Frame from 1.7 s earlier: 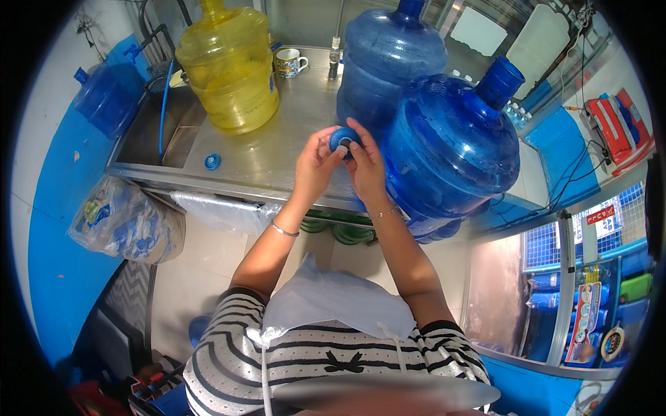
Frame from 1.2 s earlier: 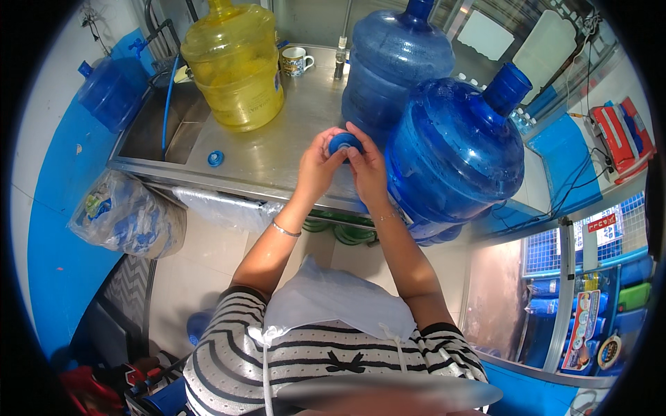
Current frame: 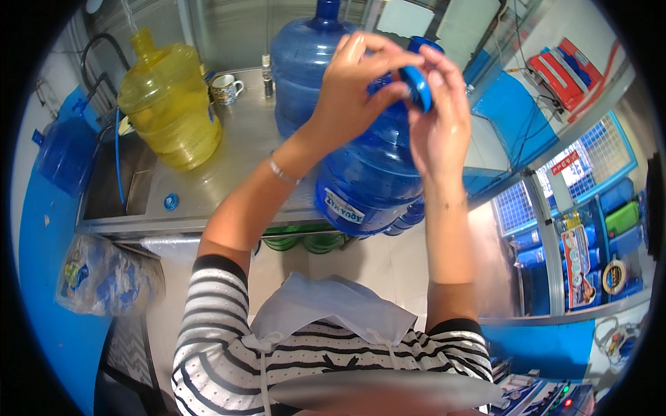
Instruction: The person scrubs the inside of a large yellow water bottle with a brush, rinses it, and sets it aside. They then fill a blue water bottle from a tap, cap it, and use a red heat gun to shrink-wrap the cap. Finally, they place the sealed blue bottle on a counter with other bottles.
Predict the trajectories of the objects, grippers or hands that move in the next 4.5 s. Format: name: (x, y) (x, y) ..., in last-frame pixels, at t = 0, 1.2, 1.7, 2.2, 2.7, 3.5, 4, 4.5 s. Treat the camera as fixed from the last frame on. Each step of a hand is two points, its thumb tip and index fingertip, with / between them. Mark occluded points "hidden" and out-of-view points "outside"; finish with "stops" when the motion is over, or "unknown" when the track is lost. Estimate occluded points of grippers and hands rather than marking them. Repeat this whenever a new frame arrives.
blue bottle cap: (415, 88) (422, 47) (426, 49) (426, 48) (391, 39) stops
left hand: (399, 89)/(414, 59) (410, 31)/(430, 37) (421, 32)/(441, 38) (409, 38)/(413, 43) (402, 161)/(392, 145) (480, 162)/(482, 158) (500, 149)/(500, 145) (507, 127)/(508, 114)
right hand: (436, 74)/(425, 53) (415, 34)/(402, 33) (422, 32)/(412, 30) (437, 31)/(417, 28) (465, 104)/(457, 101) (562, 77)/(562, 77) (573, 54)/(573, 54) (560, 43)/(559, 38)

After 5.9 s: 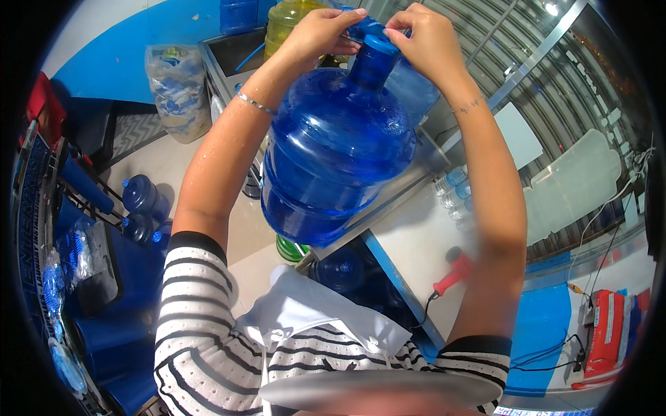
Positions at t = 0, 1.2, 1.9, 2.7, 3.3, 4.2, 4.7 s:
blue printed shrink-wrap seal: (369, 28) (364, 43) (375, 50) (375, 56) (376, 58) (379, 64) (379, 64)
red heat gun: hidden (462, 269) (500, 255) (565, 95) (568, 66) (494, 166) (505, 174)
left hand: (357, 13)/(356, 25) (353, 68)/(329, 49) (367, 67)/(352, 49) (372, 88)/(359, 59) (381, 94)/(365, 68) outside (409, 29)/(383, 28)
right hand: (385, 35)/(391, 29) (445, 274)/(456, 279) (480, 277)/(483, 263) (596, 136)/(559, 125) (606, 113)/(566, 103) (506, 231)/(488, 184) (516, 219)/(478, 202)

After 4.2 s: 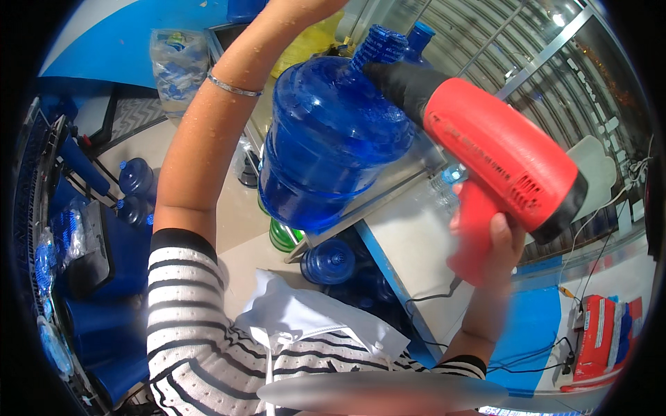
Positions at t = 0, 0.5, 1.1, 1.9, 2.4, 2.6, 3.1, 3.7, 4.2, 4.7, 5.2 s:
blue bottle cap: hidden hidden hidden (388, 36) (388, 36) (388, 36) (388, 36) (388, 36) (401, 40) (425, 53) (429, 58)
blue printed shrink-wrap seal: (381, 48) (381, 48) (381, 48) (381, 48) (381, 48) (381, 48) (381, 48) (381, 48) (384, 53) (410, 68) (413, 73)
red heat gun: (489, 151) (511, 167) (520, 163) (535, 190) (535, 190) (509, 214) (463, 308) (473, 313) stops
left hand: outside (414, 24)/(390, 22) (406, 27)/(383, 22) (251, 80)/(278, 69) (297, 154)/(308, 150) (300, 174)/(311, 172) (305, 225)/(314, 223) (263, 208)/(264, 196) (266, 190)/(268, 193) (271, 188)/(289, 196) (269, 188)/(287, 194)
right hand: (500, 213)/(483, 171) (510, 207)/(473, 190) (505, 185)/(476, 164) (510, 215)/(476, 187) (504, 228)/(480, 194) (471, 242)/(459, 221) (445, 314)/(458, 314) (422, 191)/(439, 167) (403, 49)/(401, 34) (410, 59)/(405, 50) (405, 55)/(402, 49)

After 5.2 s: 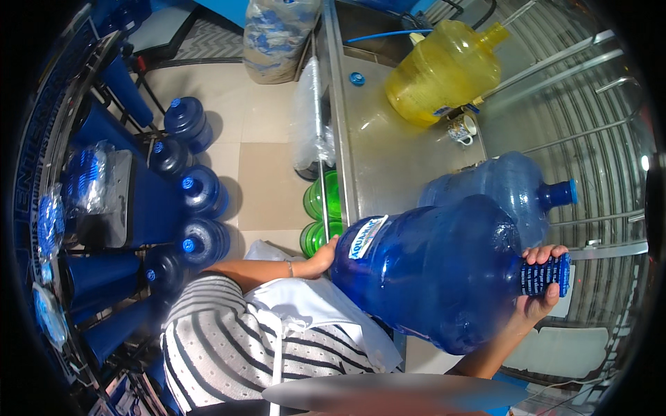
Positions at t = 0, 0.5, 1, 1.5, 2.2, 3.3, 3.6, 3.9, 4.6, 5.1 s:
blue bottle cap: (563, 275) (566, 275) (560, 208) (535, 101) (528, 84) (506, 70) (507, 66) (515, 77) hidden hidden
large dark blue water bottle: (429, 270) (434, 269) (421, 209) (416, 135) (409, 120) (414, 111) (415, 112) (415, 114) (400, 105) (400, 105)
blue printed shrink-wrap seal: (543, 276) (546, 271) (539, 199) (508, 86) (496, 64) (492, 58) stops
left hand: (336, 234)/(349, 243) (332, 232)/(342, 244) (323, 203)/(330, 213) (330, 138)/(330, 146) (327, 121)/(325, 118) (335, 106)/(341, 97) (333, 114)/(335, 105) (327, 154)/(329, 129) (353, 304)/(360, 308) (352, 354)/(356, 355)
right hand: (555, 291)/(555, 250) (555, 285)/(555, 248) (547, 201)/(543, 172) (515, 78)/(510, 71) (508, 62)/(503, 61) (479, 114)/(488, 110) (476, 136)/(493, 123) (444, 215)/(466, 192) (392, 402)/(407, 402) outside

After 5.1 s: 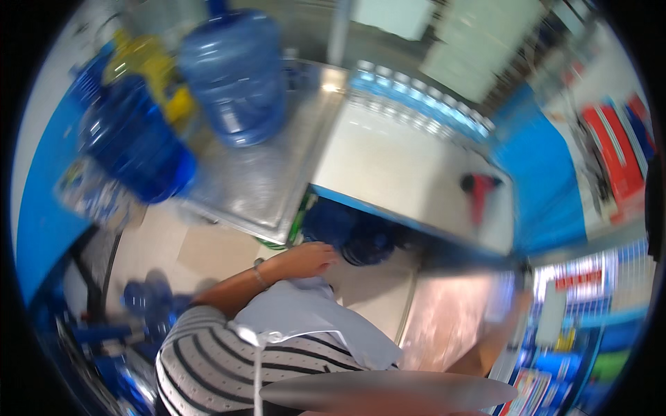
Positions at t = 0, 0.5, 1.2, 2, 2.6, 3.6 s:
metal-framed glass door with PULL sign: (557, 333) (560, 310) (469, 375) outside hidden outside
left hand: (326, 267)/(333, 263) (288, 245)/(296, 239) (270, 241)/(277, 240) (280, 269)/(287, 271) (273, 216)/(279, 215) (396, 324)/(402, 326)
right hand: (522, 279)/(531, 276) (525, 278)/(531, 281) (463, 310)/(477, 306) (253, 352)/(259, 347) (289, 238)/(288, 228) (392, 363)/(402, 356)

